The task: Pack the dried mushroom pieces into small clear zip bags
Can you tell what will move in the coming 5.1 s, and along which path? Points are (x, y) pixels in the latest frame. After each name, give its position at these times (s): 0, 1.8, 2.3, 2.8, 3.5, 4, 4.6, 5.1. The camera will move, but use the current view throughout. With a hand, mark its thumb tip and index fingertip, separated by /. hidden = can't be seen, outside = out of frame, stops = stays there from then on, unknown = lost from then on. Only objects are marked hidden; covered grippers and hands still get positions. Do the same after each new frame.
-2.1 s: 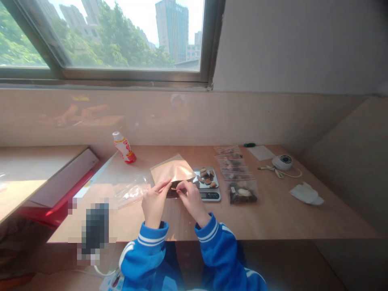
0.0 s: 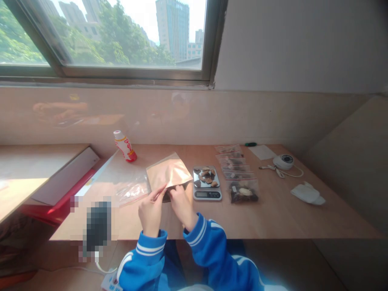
brown kraft paper pouch: (170, 175) (173, 182) (174, 181) (174, 176) (173, 175) (172, 172) (161, 169) (159, 170)
left hand: (164, 190)/(165, 185) (174, 201)/(175, 195) (172, 199)/(174, 193) (171, 193)/(172, 188) (170, 189)/(171, 185) (170, 187)/(170, 183) (150, 184)/(150, 180) (146, 186)/(146, 181)

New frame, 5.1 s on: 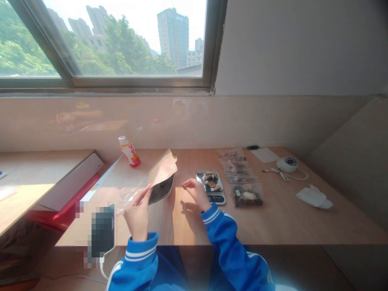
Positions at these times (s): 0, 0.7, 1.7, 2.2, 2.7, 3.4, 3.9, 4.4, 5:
brown kraft paper pouch: (162, 175) (161, 174) (172, 184) (173, 187) (172, 176) (169, 168) stops
small clear zip bag: (130, 198) (130, 198) (130, 198) (130, 198) (130, 198) (138, 194) (140, 179) (188, 189) (190, 185)
left hand: (150, 190)/(150, 186) (151, 189)/(148, 184) (171, 205)/(172, 200) (176, 207)/(177, 202) (169, 192)/(170, 189) (148, 197)/(148, 190) (144, 193)/(141, 188) (188, 206)/(190, 199) (194, 211)/(195, 198)
right hand: (187, 185)/(183, 186) (220, 180)/(217, 179) (187, 184)/(175, 184) unknown

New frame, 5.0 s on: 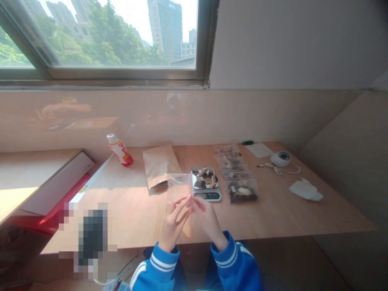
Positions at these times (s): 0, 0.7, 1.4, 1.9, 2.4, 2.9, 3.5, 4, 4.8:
small clear zip bag: (179, 191) (177, 198) (182, 199) (182, 199) (184, 202) (181, 203) stops
dried mushroom pieces: (206, 178) (206, 178) (205, 177) (194, 190) (188, 193) (178, 203) stops
left hand: (189, 210)/(190, 197) (173, 198)/(173, 193) (179, 200)/(177, 192) (181, 202)/(178, 192) (184, 206)/(181, 196) (176, 201)/(172, 194) stops
right hand: (190, 200)/(186, 201) (209, 183)/(208, 174) (212, 178)/(209, 177) (195, 191)/(192, 192) (184, 193)/(180, 189) (197, 181)/(197, 172) (203, 180)/(201, 180) (203, 175)/(204, 173) (209, 185)/(206, 178)

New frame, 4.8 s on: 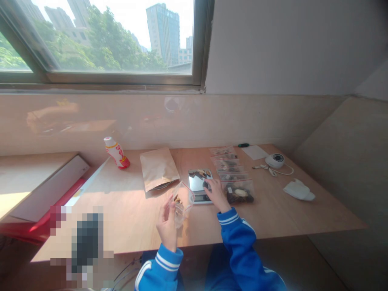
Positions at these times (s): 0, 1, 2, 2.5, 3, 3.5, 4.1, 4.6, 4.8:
small clear zip bag: (180, 207) (181, 207) (181, 209) (182, 209) (182, 210) (183, 210) (181, 211) (183, 213) (185, 213)
dried mushroom pieces: (178, 205) (178, 205) (181, 204) (182, 206) (182, 207) (184, 207) (183, 208) (184, 211) (186, 212)
left hand: (173, 203)/(171, 196) (173, 203)/(171, 196) (171, 203)/(170, 197) (169, 203)/(169, 196) (168, 204)/(168, 197) (169, 203)/(169, 197) (167, 205)/(167, 198) (165, 202)/(169, 194) (170, 202)/(176, 193)
right hand: (206, 187)/(203, 181) (198, 177)/(200, 169) (183, 198)/(183, 189) (186, 200)/(183, 194) (209, 175)/(204, 174) (193, 182)/(188, 180) (192, 177)/(189, 175) (198, 188)/(192, 184) (194, 194)/(192, 193)

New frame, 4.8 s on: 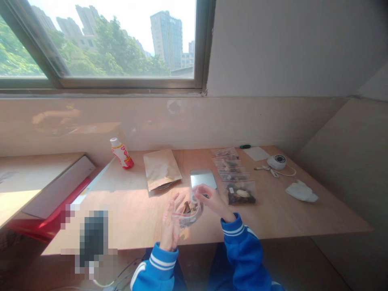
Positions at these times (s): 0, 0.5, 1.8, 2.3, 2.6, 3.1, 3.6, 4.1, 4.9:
small clear zip bag: (187, 211) (189, 205) (195, 207) (194, 205) (195, 207) (196, 208) (197, 205) (197, 209) (197, 209)
dried mushroom pieces: (188, 210) (189, 210) (197, 213) (196, 209) (197, 212) (197, 214) (198, 209) (199, 213) (199, 213)
left hand: (172, 200)/(178, 192) (173, 198)/(178, 197) (174, 202)/(173, 202) (174, 202)/(173, 202) (173, 203)/(173, 203) (176, 202)/(174, 203) (181, 203)/(181, 199) (180, 204)/(178, 203) (181, 204)/(179, 203)
right hand: (196, 193)/(193, 192) (202, 189)/(203, 194) (217, 193)/(215, 193) (219, 194)/(215, 193) (220, 194)/(216, 194) (220, 193)/(218, 195) (215, 194)/(217, 191) (216, 195)/(214, 196) (218, 196)/(218, 197)

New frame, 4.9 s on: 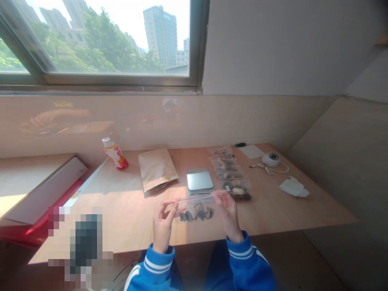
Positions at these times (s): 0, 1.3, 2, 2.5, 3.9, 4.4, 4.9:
small clear zip bag: (194, 209) (194, 209) (193, 210) (194, 209) (193, 213) (192, 215) (191, 216)
dried mushroom pieces: (196, 213) (196, 212) (194, 213) (195, 212) (193, 215) (192, 218) (192, 220)
left hand: (177, 204)/(175, 203) (184, 206)/(183, 202) (183, 205)/(182, 204) (185, 206)/(184, 206) (191, 208)/(190, 207) (190, 211)/(189, 214) (189, 209)/(189, 215)
right hand: (214, 195)/(214, 196) (211, 198)/(208, 194) (203, 200)/(202, 200) (206, 199)/(205, 201) (198, 205)/(198, 196) (195, 206)/(199, 205) (196, 207)/(198, 203)

